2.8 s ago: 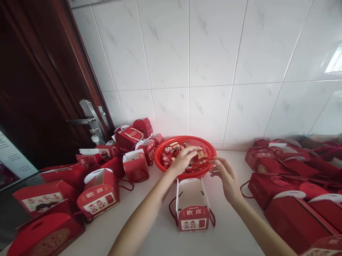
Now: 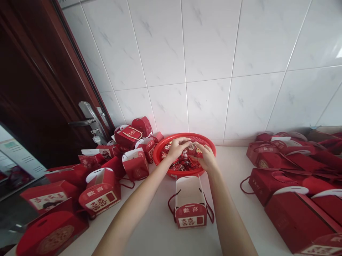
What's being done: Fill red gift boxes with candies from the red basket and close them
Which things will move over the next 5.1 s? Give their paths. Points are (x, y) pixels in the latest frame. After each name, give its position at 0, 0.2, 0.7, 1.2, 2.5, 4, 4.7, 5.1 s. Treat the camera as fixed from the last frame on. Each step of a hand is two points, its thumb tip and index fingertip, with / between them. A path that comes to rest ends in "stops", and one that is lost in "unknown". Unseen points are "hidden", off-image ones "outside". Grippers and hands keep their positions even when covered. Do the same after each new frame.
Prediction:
left hand: (193, 142)/(192, 141) (187, 140)/(188, 139) (179, 173)/(180, 169) (182, 160)/(184, 148) (179, 175)/(181, 172) (187, 149)/(184, 146) (178, 148)/(179, 147) (185, 143)/(183, 142)

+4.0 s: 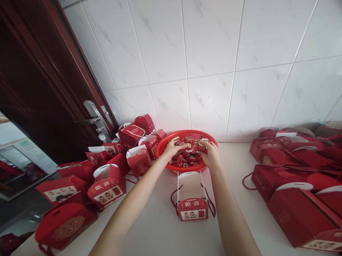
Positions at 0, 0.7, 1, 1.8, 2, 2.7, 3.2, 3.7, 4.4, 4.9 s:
left hand: (188, 145)/(186, 143) (180, 145)/(181, 143) (187, 140)/(185, 139) unknown

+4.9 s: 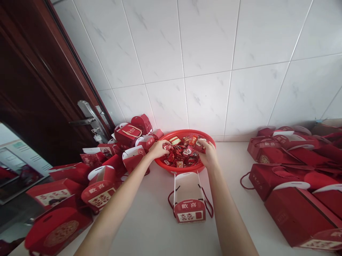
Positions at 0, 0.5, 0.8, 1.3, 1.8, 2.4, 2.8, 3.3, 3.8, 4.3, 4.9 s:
handful of red wrapped candies: (200, 146) (199, 147) (197, 148) (196, 147) (201, 148) (231, 190) (237, 193) (230, 201) (231, 203) (230, 204) (233, 197)
red flower-print candy packet: (167, 147) (169, 148) (176, 144) (179, 146) (180, 146) (204, 179) (205, 183) (209, 189) (210, 187) (211, 188) (215, 211)
left hand: (169, 153)/(170, 145) (171, 142)/(168, 140) (177, 139)/(173, 140) (187, 148)/(183, 143) (185, 146)/(183, 140) (205, 185)/(206, 169) (208, 190)/(213, 183) (209, 185)/(213, 186) (210, 192)/(215, 182) (211, 195)/(214, 186) (208, 208)/(214, 223)
right hand: (197, 139)/(200, 140) (195, 140)/(198, 141) (191, 142)/(194, 142) (191, 142)/(194, 141) (195, 142)/(197, 141) (213, 187)/(217, 188) (219, 190)/(222, 184) (211, 200)/(215, 194) (208, 207)/(214, 194) (207, 209)/(214, 197) (224, 194)/(220, 188)

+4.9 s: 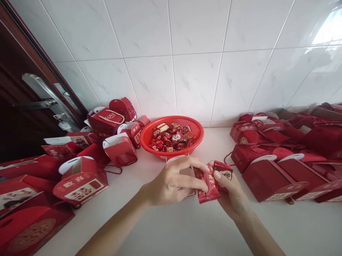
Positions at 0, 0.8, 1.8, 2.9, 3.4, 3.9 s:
red flower-print candy packet: (207, 185) (204, 180) (199, 167) (203, 169) stops
left hand: (201, 183)/(208, 195) (198, 173)/(203, 162) (196, 170)/(196, 152) (195, 172)/(197, 157) (198, 171)/(198, 156) (198, 171)/(198, 157)
right hand: (215, 170)/(210, 166) (212, 175)/(213, 166) (207, 177)/(212, 162) (211, 177)/(213, 165) stops

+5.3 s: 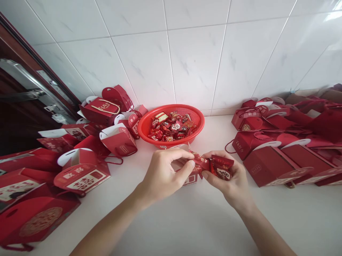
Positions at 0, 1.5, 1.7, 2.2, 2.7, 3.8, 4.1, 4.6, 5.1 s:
red flower-print candy packet: (199, 164) (198, 168) (199, 168) (199, 168) (198, 168) (197, 161) (198, 157) (198, 163) (196, 162)
left hand: (194, 161)/(199, 160) (192, 165)/(201, 161) (192, 164)/(201, 160) (192, 165)/(201, 161) (192, 165)/(200, 162) (192, 162)/(196, 156) (191, 156)/(190, 141) (201, 166)/(199, 160) (200, 165)/(195, 159)
right hand: (202, 171)/(205, 160) (206, 167)/(209, 162) (206, 166)/(210, 161) (205, 166)/(209, 161) (205, 167)/(209, 162) (204, 170)/(211, 158) (207, 163)/(211, 153) (204, 172)/(210, 159) (205, 169)/(210, 159)

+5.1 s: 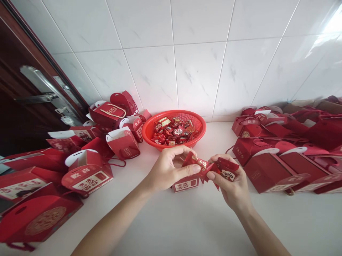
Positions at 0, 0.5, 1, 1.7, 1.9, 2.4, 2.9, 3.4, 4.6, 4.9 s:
handful of red wrapped candies: (227, 170) (228, 169) (229, 169) (224, 169) (223, 170) (212, 151) (193, 140) (197, 141) (191, 143) (187, 143)
red flower-print candy packet: (199, 165) (198, 168) (200, 163) (206, 159) (206, 161) (174, 144) (163, 174) (153, 192) (160, 188) (157, 184)
left hand: (203, 167)/(198, 162) (204, 165)/(202, 170) (203, 166)/(205, 167) (200, 174)/(207, 165) (203, 169)/(200, 168) (169, 141)/(171, 134) (184, 153)/(180, 160) (179, 168)/(166, 180) (189, 165)/(183, 166) (181, 156)/(172, 169)
right hand: (208, 172)/(212, 162) (209, 170)/(216, 163) (214, 166)/(217, 159) (211, 165)/(212, 165) (210, 168)/(210, 168) (206, 145)/(203, 139) (183, 137)/(185, 132) (186, 142)/(189, 139) (186, 138)/(187, 134) (183, 142)/(185, 137)

